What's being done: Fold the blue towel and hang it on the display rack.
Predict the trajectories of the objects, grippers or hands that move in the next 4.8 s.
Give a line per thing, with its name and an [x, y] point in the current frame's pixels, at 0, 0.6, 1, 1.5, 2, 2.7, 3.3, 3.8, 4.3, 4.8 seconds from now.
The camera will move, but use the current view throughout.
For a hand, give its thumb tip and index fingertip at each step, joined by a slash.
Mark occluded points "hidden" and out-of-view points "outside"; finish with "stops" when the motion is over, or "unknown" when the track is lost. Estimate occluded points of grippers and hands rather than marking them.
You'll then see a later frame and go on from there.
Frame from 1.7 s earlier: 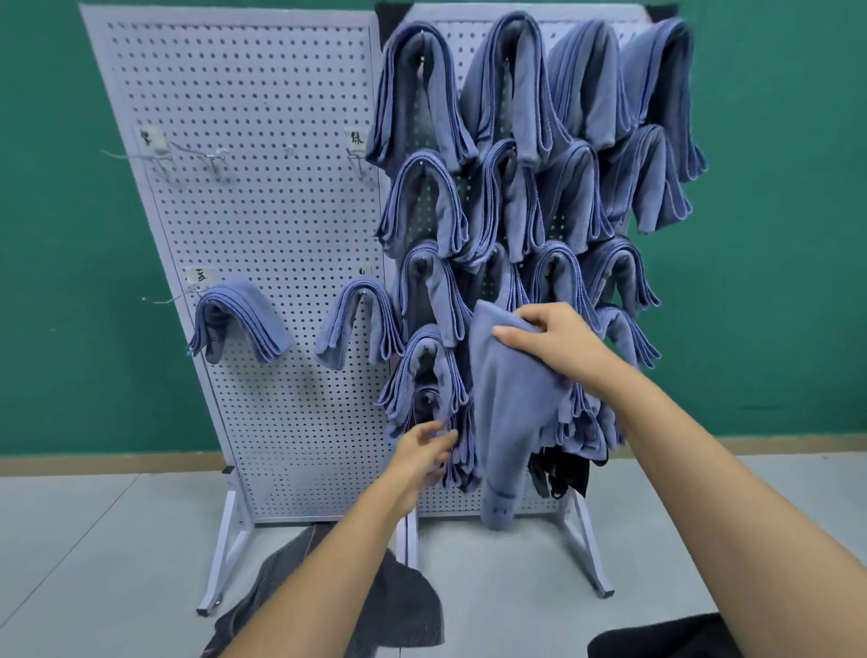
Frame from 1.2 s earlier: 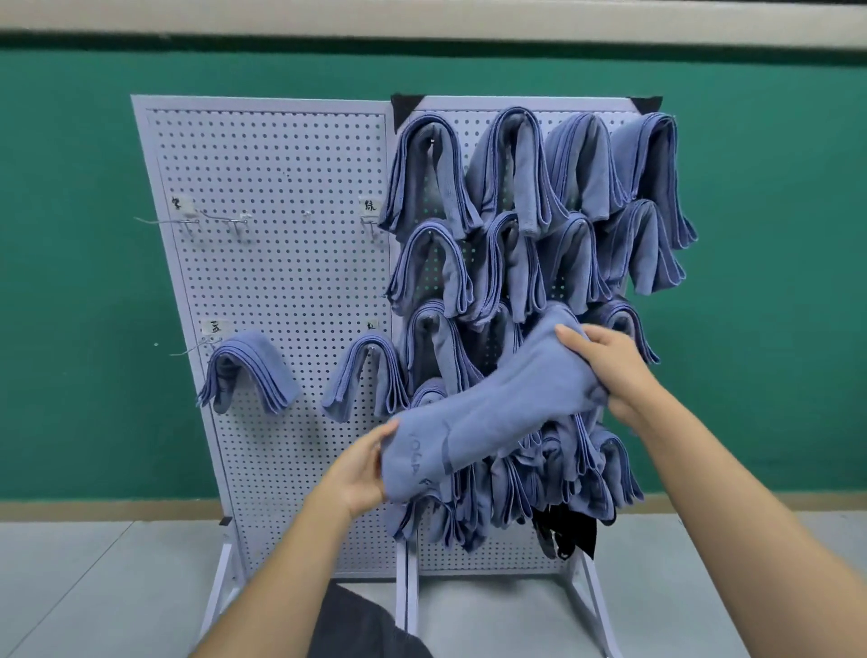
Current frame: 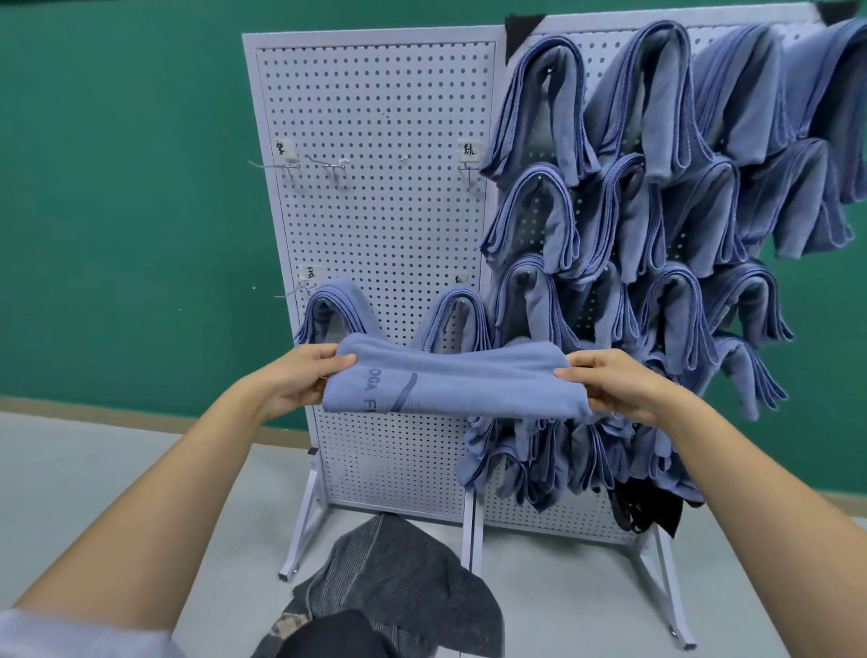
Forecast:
blue towel with printed logo: [457, 380] [462, 328] [472, 330] [522, 336] [495, 299] [473, 278] [466, 153] [468, 144] [464, 167] [461, 171]
left hand: [356, 360]/[366, 362] [333, 296]/[356, 303] [379, 335]/[365, 318] [474, 334]/[466, 327] [457, 323]/[469, 295] [458, 279]/[457, 270] [431, 164]/[453, 145] [439, 161]/[457, 133] [441, 187]/[451, 154] [433, 232]/[431, 213]
right hand: [554, 375]/[548, 379] [589, 317]/[577, 321] [572, 319]/[578, 304] [526, 248]/[525, 244] [576, 267]/[573, 262] [484, 292]/[494, 262] [491, 158]/[489, 145] [496, 162]/[493, 134] [485, 201]/[481, 175] [466, 225]/[484, 196]

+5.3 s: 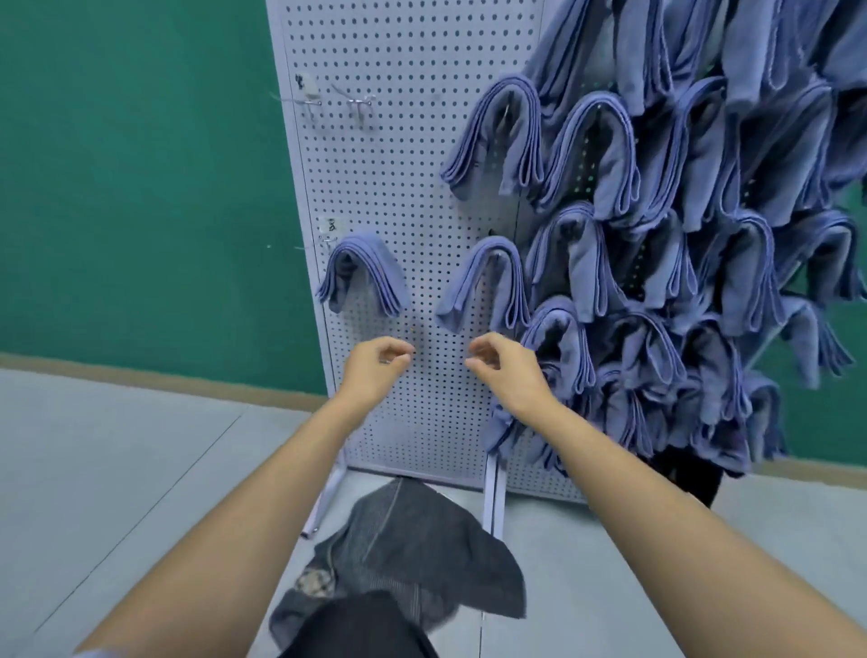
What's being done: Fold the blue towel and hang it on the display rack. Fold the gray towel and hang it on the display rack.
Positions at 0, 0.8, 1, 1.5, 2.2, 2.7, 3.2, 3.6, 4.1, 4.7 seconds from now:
gray ribbed towel: [410, 554] [410, 554] [410, 554] [411, 539] [477, 452] [593, 464] [582, 474] [561, 463] [577, 487] [600, 496]
left hand: [408, 357]/[415, 353] [375, 542]/[379, 536] [387, 550]/[377, 540] [422, 499]/[425, 498] [520, 428]/[504, 405] [549, 358]/[558, 367] [624, 424]/[611, 408] [563, 360]/[568, 365] [555, 406]/[580, 385] [607, 383]/[614, 406]
right hand: [467, 358]/[468, 350] [422, 540]/[422, 537] [415, 551]/[415, 542] [424, 518]/[427, 498] [509, 321]/[505, 328] [620, 379]/[613, 370] [633, 361]/[632, 373] [585, 437]/[591, 399] [588, 413]/[593, 420] [612, 418]/[600, 407]

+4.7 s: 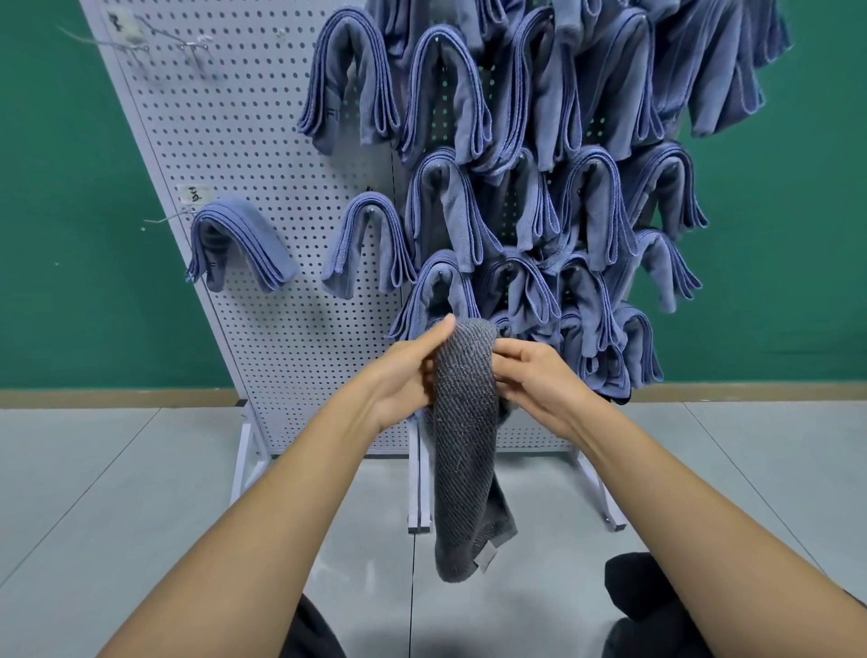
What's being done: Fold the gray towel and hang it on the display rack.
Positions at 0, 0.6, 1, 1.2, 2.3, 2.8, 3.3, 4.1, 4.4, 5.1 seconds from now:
gray ribbed towel: [466, 434] [465, 446] [442, 431] [429, 435] [405, 463] [417, 439] [416, 441] [427, 440] [444, 430] [456, 426]
left hand: [462, 325]/[477, 348] [396, 340]/[403, 347] [333, 352]/[329, 357] [312, 359]/[315, 357] [288, 362]/[295, 361] [295, 388]/[302, 369] [293, 369]/[293, 367] [348, 339]/[346, 346] [429, 334]/[429, 329] [446, 323]/[455, 322]
right hand: [478, 360]/[465, 351] [553, 327]/[551, 340] [573, 330]/[577, 346] [561, 338]/[554, 354] [527, 402]/[511, 370] [536, 365]/[534, 352] [547, 360]/[542, 348] [509, 335]/[518, 349] [456, 334]/[458, 336] [495, 336]/[494, 305]

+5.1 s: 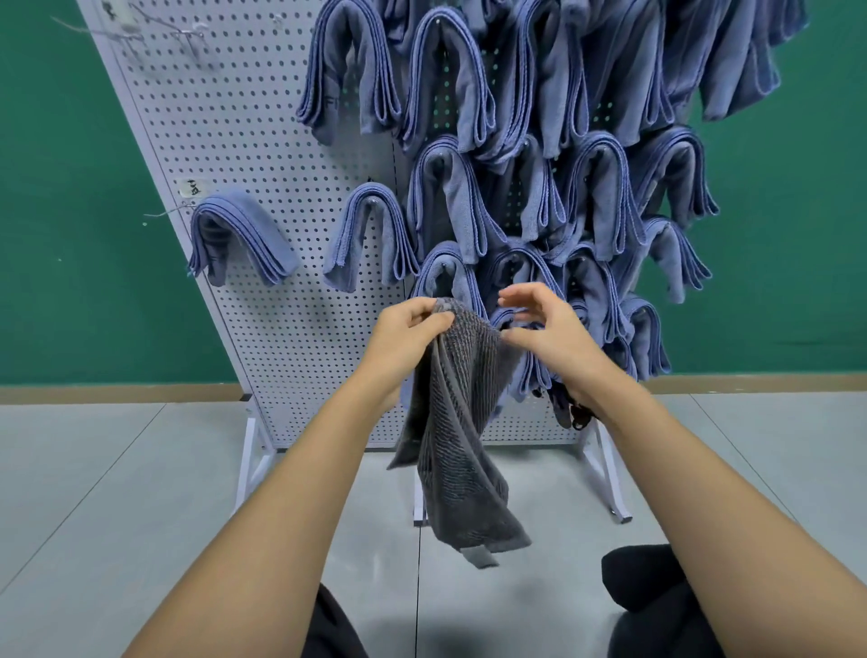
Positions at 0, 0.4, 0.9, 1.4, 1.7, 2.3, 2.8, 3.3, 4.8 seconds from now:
gray ribbed towel: [461, 421] [462, 413] [464, 388] [475, 429] [516, 392] [484, 348] [421, 385] [434, 401] [431, 357]
left hand: [450, 316]/[459, 315] [395, 312]/[408, 317] [424, 296]/[438, 297] [443, 315]/[451, 311] [430, 361]/[432, 362] [390, 363]/[405, 381] [304, 353]/[322, 359] [321, 375]/[327, 385] [284, 377]/[276, 346]
right hand: [501, 329]/[498, 297] [498, 322]/[508, 317] [513, 323]/[524, 301] [474, 338]/[498, 350] [487, 296]/[521, 319] [586, 230]/[570, 247] [531, 355]/[517, 364] [538, 369]/[528, 385] [566, 343]/[551, 315]

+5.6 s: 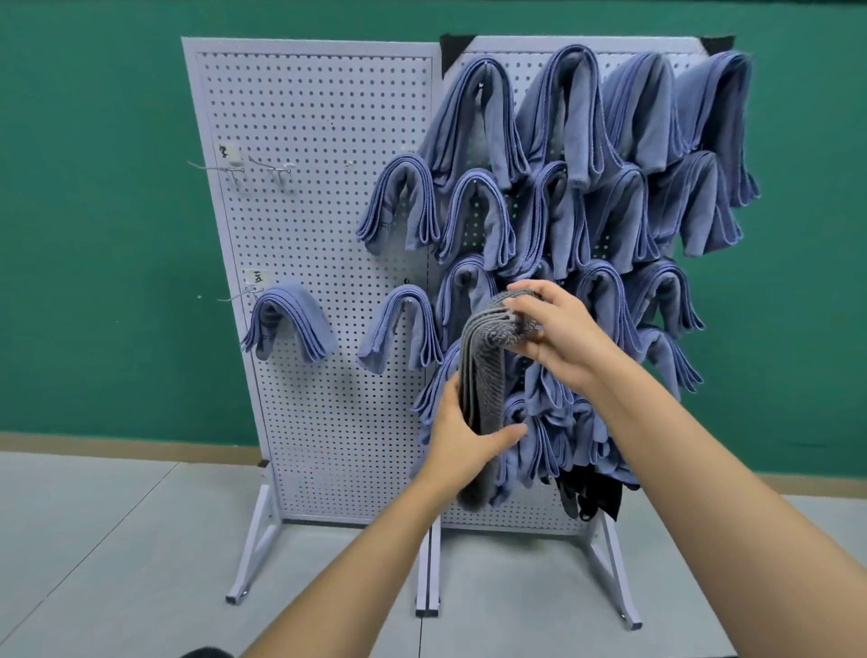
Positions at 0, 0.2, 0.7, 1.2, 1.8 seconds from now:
gray ribbed towel: [484, 380] [481, 367] [404, 347] [354, 301] [243, 121]
left hand: [526, 422]/[470, 371] [472, 413]/[463, 369] [388, 336]/[394, 317] [326, 319]/[332, 294] [203, 136]/[217, 109]
right hand: [504, 301]/[506, 291] [543, 290]/[541, 284] [499, 350]/[486, 337] [389, 304]/[378, 272] [273, 133]/[267, 102]

